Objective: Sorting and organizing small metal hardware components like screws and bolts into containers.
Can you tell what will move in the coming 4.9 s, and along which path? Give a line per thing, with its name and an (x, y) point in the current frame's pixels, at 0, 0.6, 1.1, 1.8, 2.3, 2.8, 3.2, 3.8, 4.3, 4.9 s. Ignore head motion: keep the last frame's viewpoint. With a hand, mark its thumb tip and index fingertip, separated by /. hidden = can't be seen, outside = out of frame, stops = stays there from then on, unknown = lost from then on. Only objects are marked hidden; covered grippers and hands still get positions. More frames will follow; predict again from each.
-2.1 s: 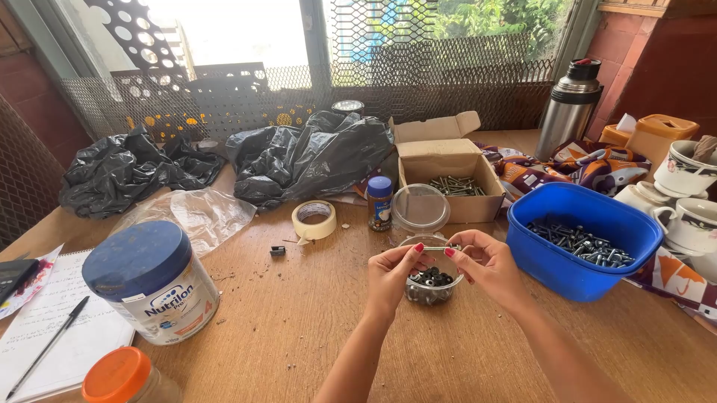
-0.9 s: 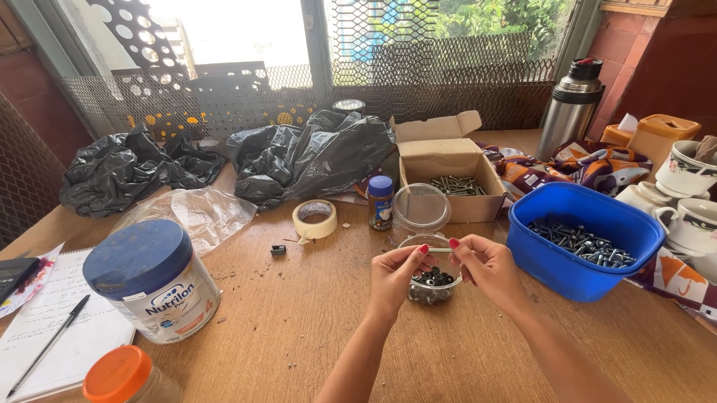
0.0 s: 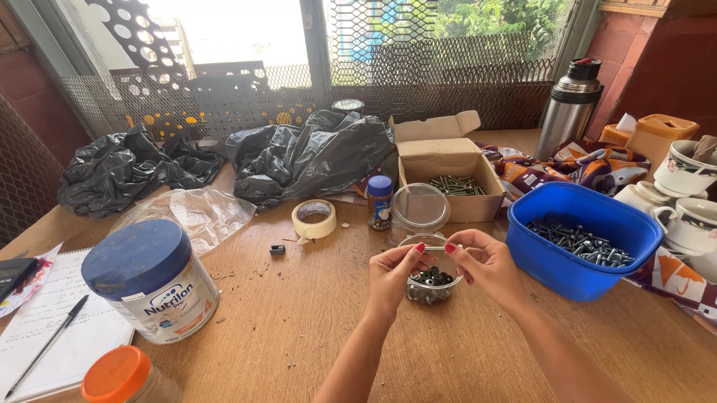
left hand: (424, 245)/(430, 245) (432, 248)/(435, 248) (424, 245)/(428, 246) (423, 245)/(427, 247) (433, 249)/(435, 250) (439, 252)/(441, 253) (439, 253)/(440, 253) (433, 250)/(437, 252) stops
right hand: (450, 247)/(446, 247) (452, 241)/(452, 273) (451, 252)/(447, 246) (447, 251)/(443, 242) (453, 237)/(450, 268) (455, 241)/(452, 261) (454, 241)/(450, 247) (455, 247)/(450, 251) (448, 253)/(446, 238) (446, 255)/(445, 241)

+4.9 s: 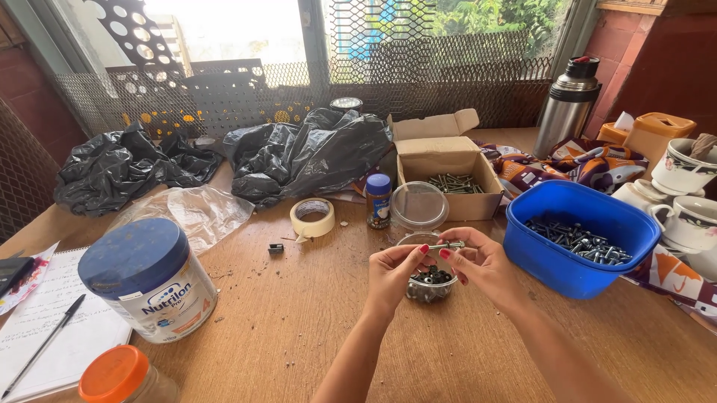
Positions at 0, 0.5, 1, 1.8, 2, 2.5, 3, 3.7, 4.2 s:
silver bolt: (444, 246) (443, 254) (443, 250) (434, 250) (426, 257) stops
left hand: (429, 247)/(432, 246) (438, 253)/(439, 251) (432, 249)/(434, 248) (442, 257)/(434, 237) (445, 263)/(438, 247) stops
right hand: (445, 253)/(444, 239) (452, 239)/(448, 268) (446, 254)/(445, 243) (454, 237)/(456, 267) (448, 244)/(448, 269) (444, 258)/(441, 250) (448, 243)/(452, 270) (449, 243)/(452, 270) (445, 254)/(440, 249)

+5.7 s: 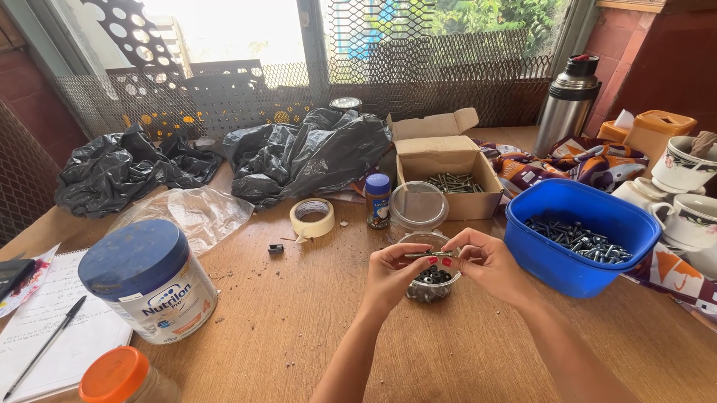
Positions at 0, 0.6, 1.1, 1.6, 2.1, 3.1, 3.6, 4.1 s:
right hand: (446, 262)/(447, 249) (445, 246)/(440, 252) (450, 238)/(457, 273) (449, 258)/(449, 250) (449, 242)/(451, 265) (450, 260)/(454, 250) (451, 240)/(453, 266) (453, 247)/(447, 246)

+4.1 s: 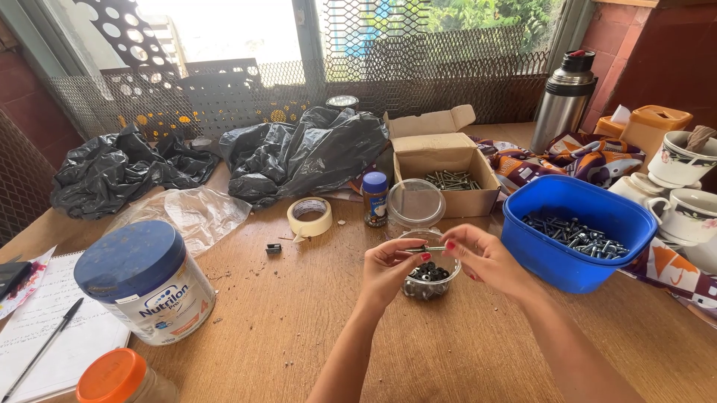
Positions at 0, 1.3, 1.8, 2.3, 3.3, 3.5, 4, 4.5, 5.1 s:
right hand: (450, 245)/(444, 244) (447, 238)/(445, 253) (453, 228)/(447, 268) (449, 250)/(448, 245) (451, 253)/(452, 242) (459, 225)/(443, 268) (449, 247)/(449, 245) (444, 236)/(454, 273) (439, 241)/(433, 250)

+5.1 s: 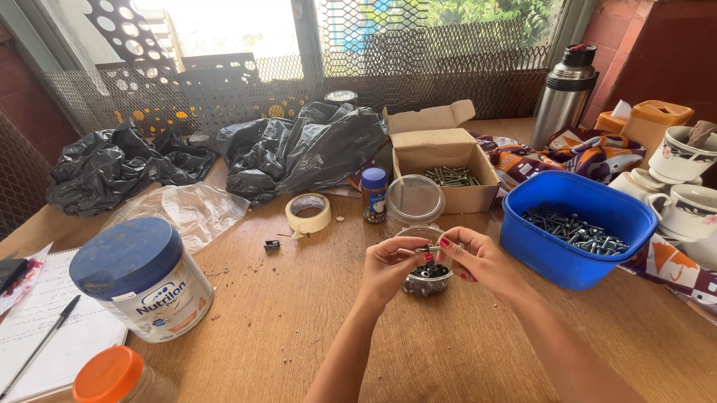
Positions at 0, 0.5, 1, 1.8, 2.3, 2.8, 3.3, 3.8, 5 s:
silver bolt: (435, 249) (436, 248) (439, 250) (436, 248) (444, 245) (442, 245) (469, 204) (467, 209) hidden
left hand: (435, 257)/(429, 240) (437, 259)/(430, 240) (435, 259)/(430, 241) (436, 257)/(430, 238) (433, 254)/(427, 238) (429, 248)/(423, 236) (428, 266)/(427, 256) (433, 268)/(432, 267) (431, 265)/(430, 267)
right hand: (439, 237)/(433, 246) (442, 237)/(444, 257) (448, 227)/(445, 266) (443, 235)/(443, 272) (441, 246)/(439, 247) (437, 246)/(438, 240) (475, 214)/(473, 220) (466, 218)/(465, 216) (530, 227)/(538, 220)

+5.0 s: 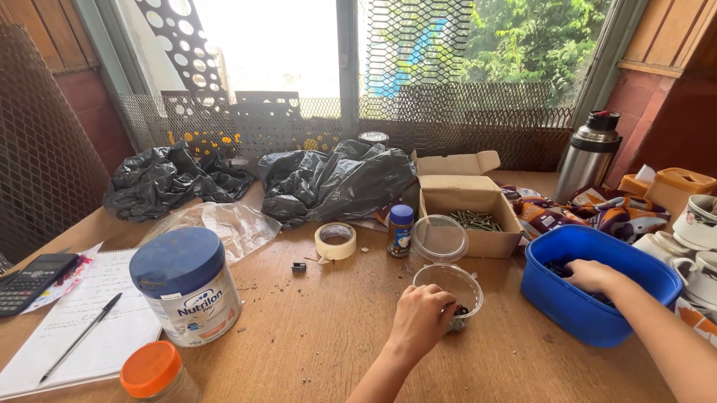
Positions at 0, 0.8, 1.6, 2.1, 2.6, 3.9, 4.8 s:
small dark metal nut: hidden hidden hidden hidden (444, 278) (455, 290) (456, 291)
silver bolt: hidden hidden hidden (483, 262) (460, 279) (465, 290) (466, 291)
left hand: (454, 304)/(453, 306) (457, 304)/(455, 308) (457, 303)/(455, 305) (457, 287)/(458, 288) (445, 277)/(448, 287) (456, 291)/(462, 292) (460, 292)/(465, 293)
right hand: (554, 279)/(562, 273) (553, 275)/(555, 270) (555, 262)/(557, 264) (496, 266)/(493, 253) (466, 282)/(465, 275) (473, 279)/(468, 304) (470, 280)/(471, 306)

